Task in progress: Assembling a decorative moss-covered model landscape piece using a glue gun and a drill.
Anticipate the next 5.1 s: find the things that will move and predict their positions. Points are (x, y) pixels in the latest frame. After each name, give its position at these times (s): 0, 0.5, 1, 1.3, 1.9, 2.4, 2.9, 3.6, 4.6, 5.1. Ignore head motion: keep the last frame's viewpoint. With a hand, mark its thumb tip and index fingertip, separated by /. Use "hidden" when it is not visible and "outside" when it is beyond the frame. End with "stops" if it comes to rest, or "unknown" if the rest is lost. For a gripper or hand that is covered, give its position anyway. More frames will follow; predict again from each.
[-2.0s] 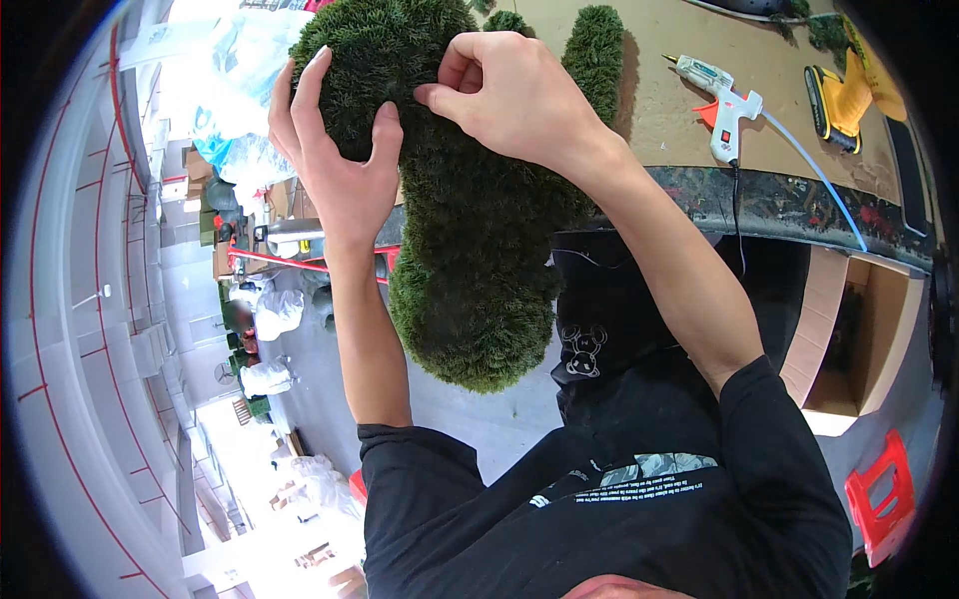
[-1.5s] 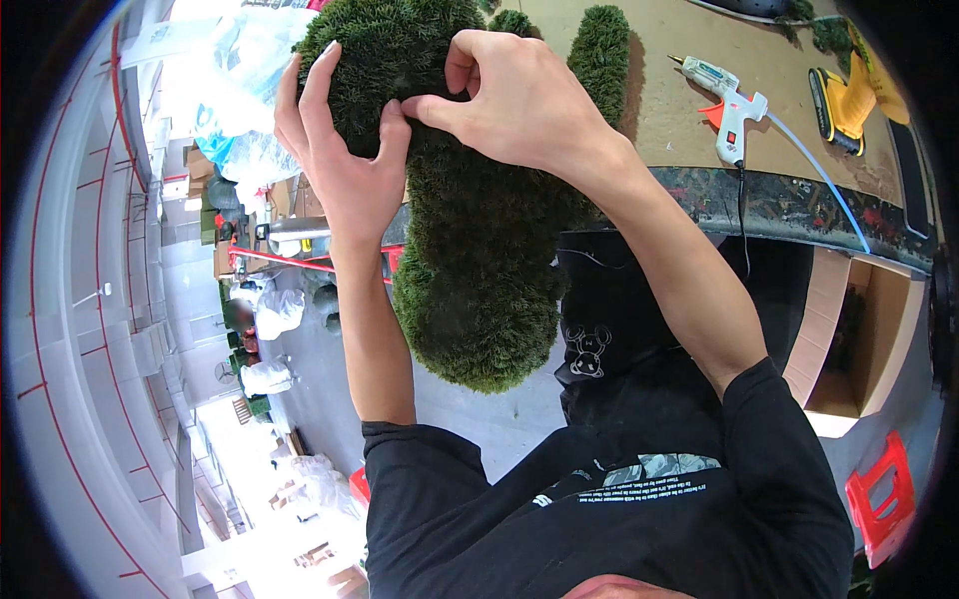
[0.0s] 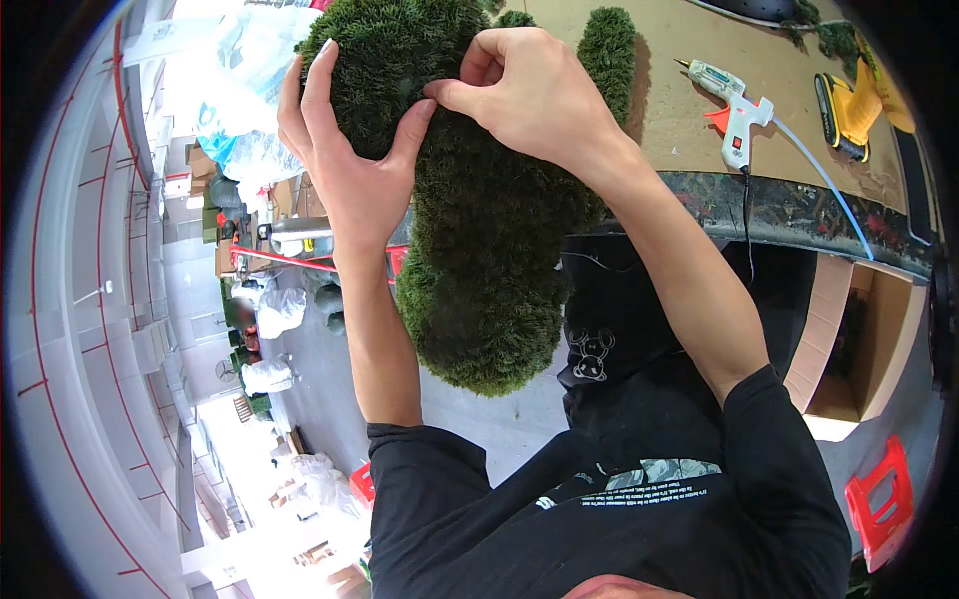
large green moss-covered animal figure: (477, 186) (480, 182) (492, 157) (494, 145) (471, 159) (457, 175) (453, 180) (457, 179) (468, 190) (473, 195)
yellow cordless drill: (869, 99) (869, 99) (869, 99) hidden (810, 167) (610, 176) (585, 175) (574, 179) (555, 196) (537, 168)
left hand: (426, 105)/(338, 45) (422, 94)/(337, 41) (404, 97)/(325, 49) (411, 93)/(337, 43) (420, 97)/(343, 47) (396, 93)/(338, 45) (398, 93)/(340, 44) (396, 93)/(337, 45) (388, 92)/(333, 44) (383, 95)/(344, 44)
right hand: (442, 94)/(473, 90) (449, 98)/(475, 93) (875, 162)/(897, 173) unknown

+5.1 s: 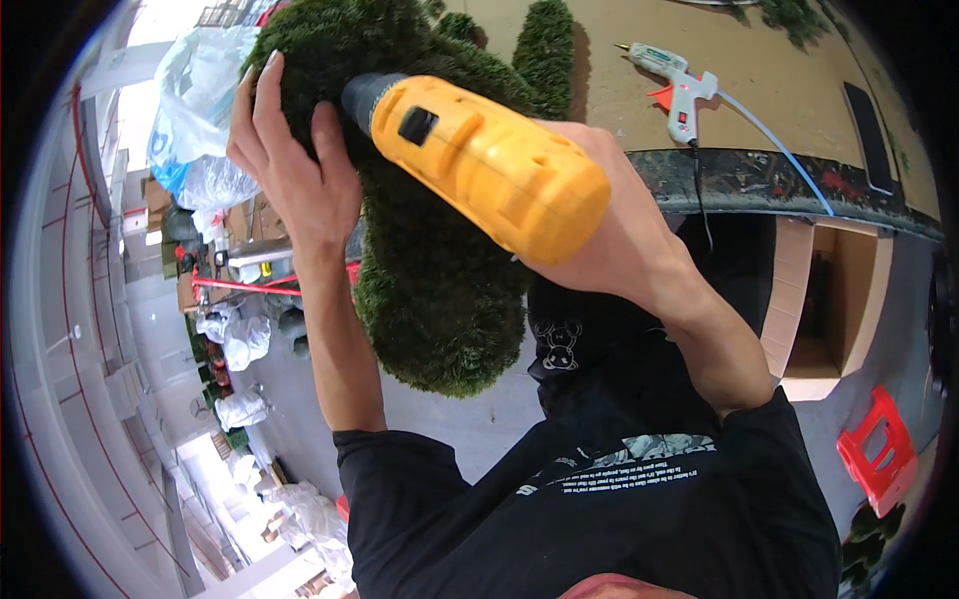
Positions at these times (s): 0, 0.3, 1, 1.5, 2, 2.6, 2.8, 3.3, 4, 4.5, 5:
large green moss-covered animal figure: (420, 195) (424, 186) (435, 166) (434, 171) (422, 184) (434, 184) (430, 183) (428, 183) (416, 186) stops
yellow cordless drill: (479, 157) (816, 162) (830, 74) (826, 87) stops
right hand: (495, 219)/(505, 177) (757, 176)/(755, 139) (805, 48)/(810, 33) (779, 136)/(767, 121) (357, 75)/(409, 61) (376, 66)/(415, 64) (370, 69)/(408, 65) (372, 93)/(363, 80) (371, 134)/(346, 115) (379, 132)/(346, 108) (408, 131)/(370, 107)

